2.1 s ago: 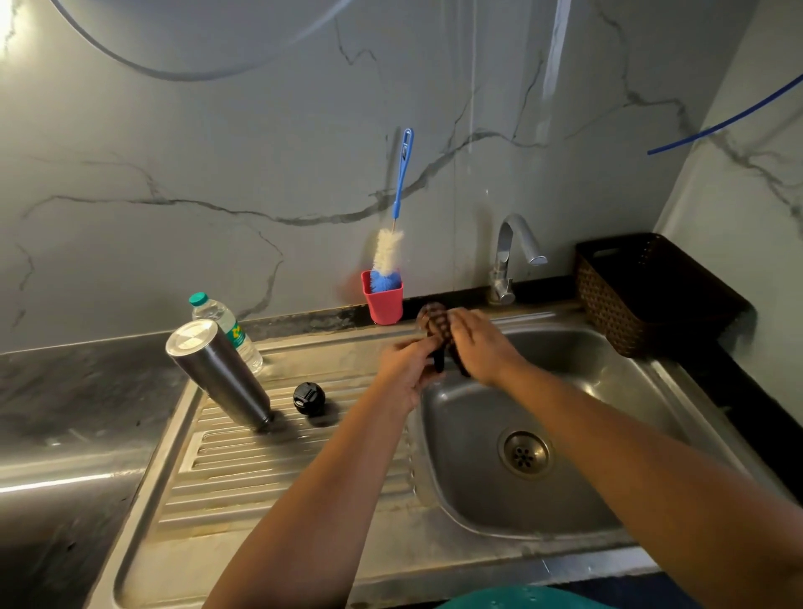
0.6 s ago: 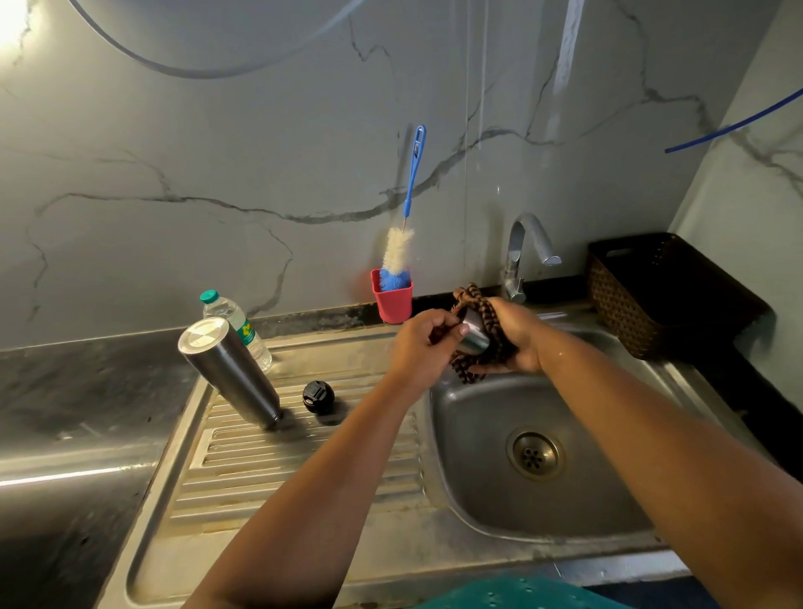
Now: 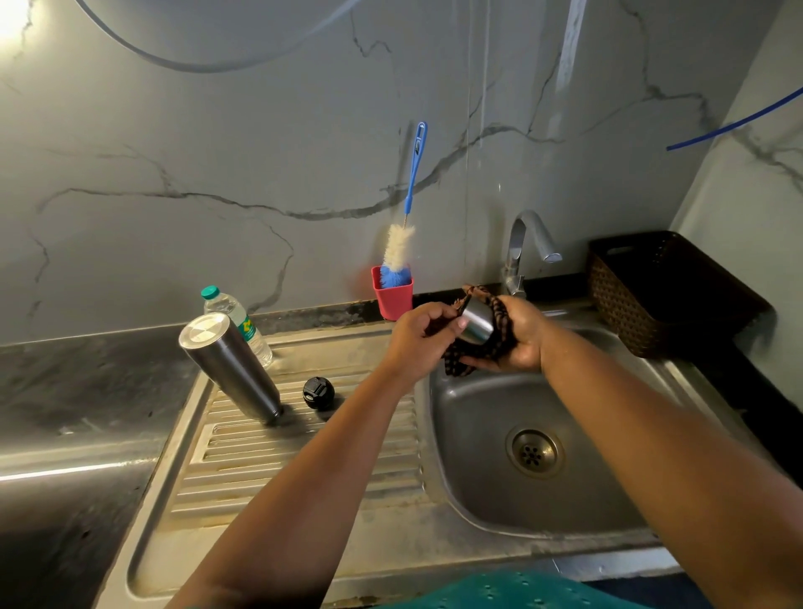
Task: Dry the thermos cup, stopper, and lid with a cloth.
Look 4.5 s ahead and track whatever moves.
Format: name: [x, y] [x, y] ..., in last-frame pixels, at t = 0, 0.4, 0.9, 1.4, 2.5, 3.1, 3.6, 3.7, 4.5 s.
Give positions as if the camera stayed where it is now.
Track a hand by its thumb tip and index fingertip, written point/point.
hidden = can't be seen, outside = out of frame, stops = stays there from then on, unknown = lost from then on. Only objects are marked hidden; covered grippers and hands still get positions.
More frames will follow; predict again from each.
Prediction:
brown checked cloth: [489, 333] [462, 312] [495, 319] [509, 326] [494, 281] [517, 312] [520, 299] [522, 303] [501, 283]
small steel thermos cup lid: [474, 324] [457, 337] [482, 327] [493, 309] hidden [504, 312] [508, 297] [507, 292] hidden
left hand: [464, 323]/[463, 323] [456, 319]/[461, 321] [472, 309]/[476, 310] [481, 301]/[480, 308] [487, 305]/[495, 304] [501, 286]/[493, 300] [495, 286]/[497, 286] [497, 290]/[494, 286] [488, 298]/[493, 295]
right hand: [471, 299]/[455, 323] [473, 301]/[471, 307] [499, 290]/[484, 313] [491, 286]/[474, 309] [511, 276]/[506, 277] [508, 276]/[494, 299] [504, 270]/[485, 288] [508, 267]/[485, 287] [520, 270]/[503, 286]

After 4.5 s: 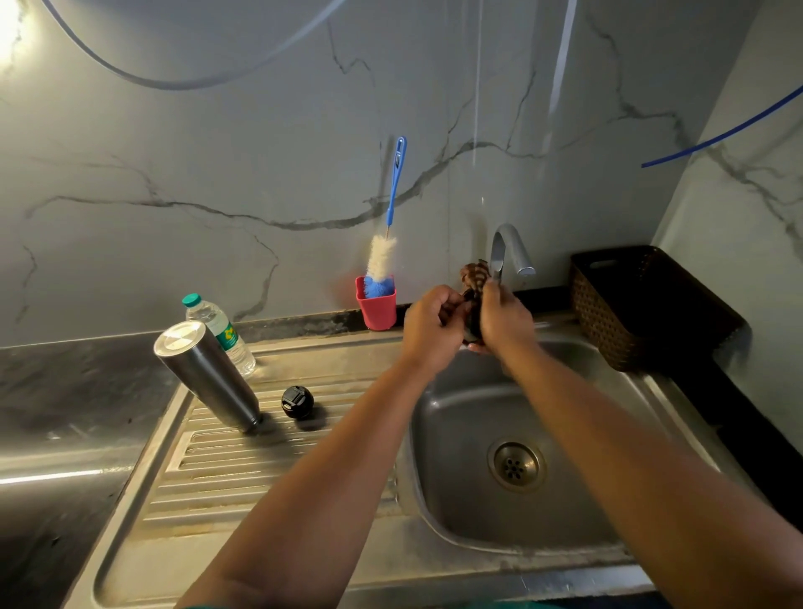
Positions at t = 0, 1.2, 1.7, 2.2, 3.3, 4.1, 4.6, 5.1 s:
brown checked cloth: [474, 295] [478, 338] [481, 350] [444, 342] [473, 343] [466, 356] [457, 373] [472, 352]
small steel thermos cup lid: hidden [464, 325] [450, 322] [424, 330] [448, 323] [441, 340] [439, 353] [423, 349]
left hand: [460, 310]/[465, 308] [461, 332]/[463, 333] [474, 338]/[430, 298] [454, 353]/[437, 310] [455, 329]/[447, 312] [452, 310]/[444, 346] [453, 322]/[447, 355] [415, 329]/[433, 357]
right hand: [491, 283]/[477, 298] [494, 298]/[446, 325] [474, 306]/[453, 331] [452, 366]/[438, 336] [449, 349]/[445, 334] [454, 372]/[447, 353] [468, 377]/[446, 354] [458, 354]/[450, 354]

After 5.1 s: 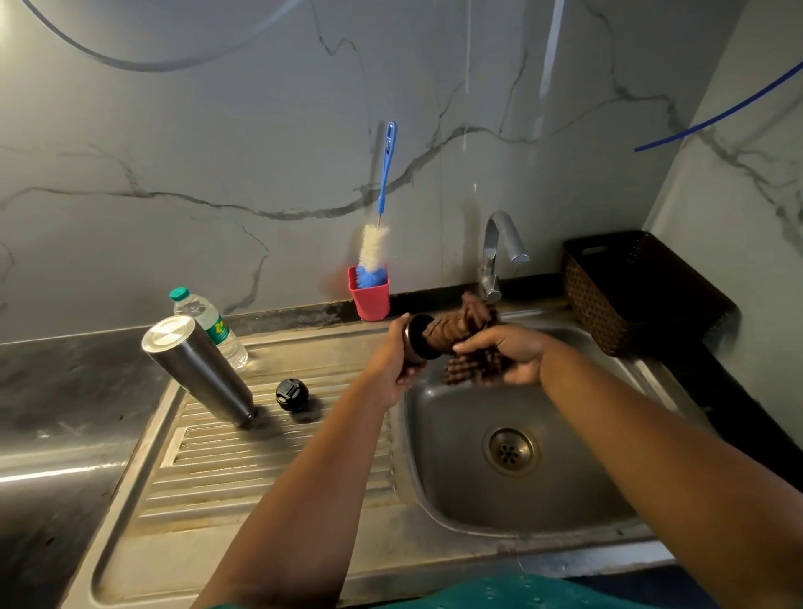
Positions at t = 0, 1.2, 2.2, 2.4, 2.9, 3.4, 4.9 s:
brown checked cloth: [467, 342] [462, 332] [453, 372] [443, 363] [474, 337] [478, 327] [449, 340]
small steel thermos cup lid: [418, 339] [430, 323] [430, 357] [440, 337] [440, 326] [435, 327] [433, 317]
left hand: [410, 319]/[428, 348] [418, 296]/[430, 320] [435, 325]/[439, 361] [433, 314]/[439, 336] [440, 310]/[440, 300] [436, 313]/[440, 330] [438, 292]/[439, 312]
right hand: [453, 344]/[445, 344] [457, 343]/[446, 339] [461, 375]/[439, 356] [452, 382]/[435, 353] [462, 344]/[449, 333] [467, 334]/[459, 330] [451, 349]/[436, 319]

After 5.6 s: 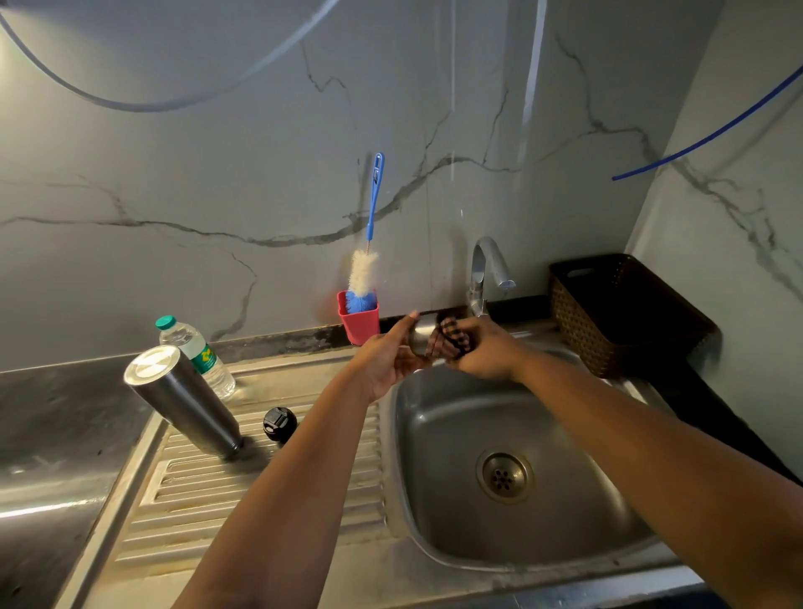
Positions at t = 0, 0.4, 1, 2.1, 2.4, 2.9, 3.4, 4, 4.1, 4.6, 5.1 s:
brown checked cloth: [449, 339] [480, 360] [464, 368] [452, 397] [437, 394] [436, 397] [480, 403] [620, 303] [641, 286] [627, 288] [620, 319]
small steel thermos cup lid: [425, 334] [439, 355] [430, 366] [349, 403] [339, 407] [328, 423] stops
left hand: [421, 317]/[428, 342] [432, 366]/[429, 338] [430, 342]/[429, 350] [364, 407]/[338, 389] [351, 415]/[329, 395] [396, 416]/[358, 364] [468, 390]/[466, 382] [604, 285]/[605, 283] [621, 276]/[623, 273] [607, 294]/[612, 292] [603, 321]/[603, 309]
right hand: [444, 364]/[432, 349] [469, 361]/[451, 357] [458, 402]/[440, 382] [448, 403]/[448, 398] [437, 401]/[434, 396] [435, 403]/[432, 392] [496, 384]/[488, 373] [648, 284]/[637, 272] [670, 281]/[651, 261] [642, 285]/[640, 280] [624, 329]/[622, 329]

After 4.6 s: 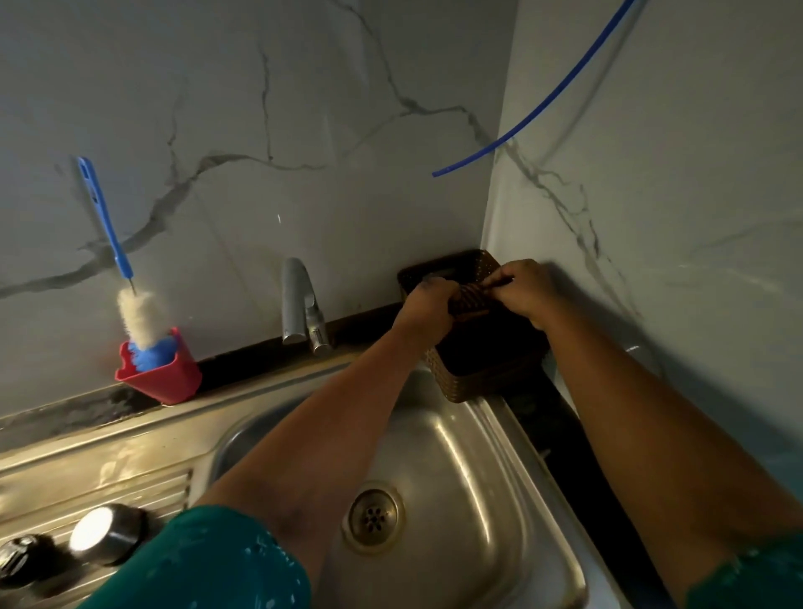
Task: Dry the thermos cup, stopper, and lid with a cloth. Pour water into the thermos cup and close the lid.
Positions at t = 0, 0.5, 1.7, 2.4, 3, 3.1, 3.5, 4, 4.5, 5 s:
brown checked cloth: [470, 301] [473, 331] hidden hidden hidden hidden hidden hidden hidden hidden
left hand: [449, 311]/[456, 307] [454, 338]/[456, 321] [40, 570]/[42, 577] outside outside outside outside outside outside outside
right hand: [486, 296]/[484, 290] [478, 342]/[479, 338] [61, 558]/[95, 536] outside outside outside outside outside outside outside/[10, 589]

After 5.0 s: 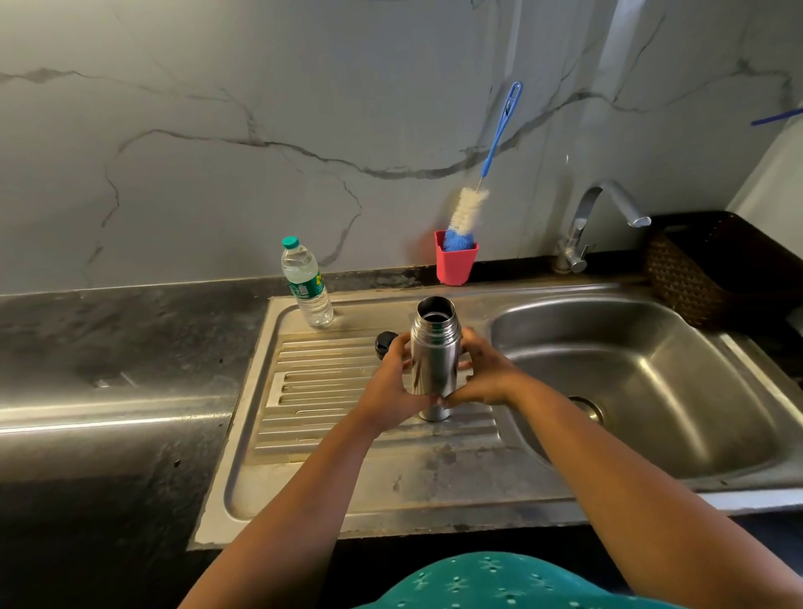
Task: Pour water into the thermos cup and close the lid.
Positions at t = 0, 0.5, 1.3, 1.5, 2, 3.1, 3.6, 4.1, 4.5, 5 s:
clear plastic water bottle: [307, 284] [307, 284] [306, 282] [305, 282] [306, 356] [375, 398] [419, 414] [513, 362] [496, 317] [503, 309]
teal bottle cap: [290, 241] [290, 241] [295, 243] [294, 245] [278, 291] [351, 334] [387, 331] hidden hidden hidden
left hand: [444, 398]/[418, 337] [350, 312]/[328, 290] [239, 279]/[229, 264] [246, 272]/[237, 260] [284, 304]/[294, 283] [380, 328]/[360, 308] [403, 325]/[405, 317] [376, 389]/[366, 400] [371, 413]/[362, 409] [366, 404]/[363, 404]
right hand: [443, 405]/[447, 336] [422, 237]/[436, 217] [281, 291]/[318, 269] [284, 289]/[311, 276] [281, 371]/[294, 324] [340, 425]/[360, 359] [397, 439]/[409, 373] [488, 383]/[505, 326] [479, 354]/[484, 300] [483, 344]/[483, 282]

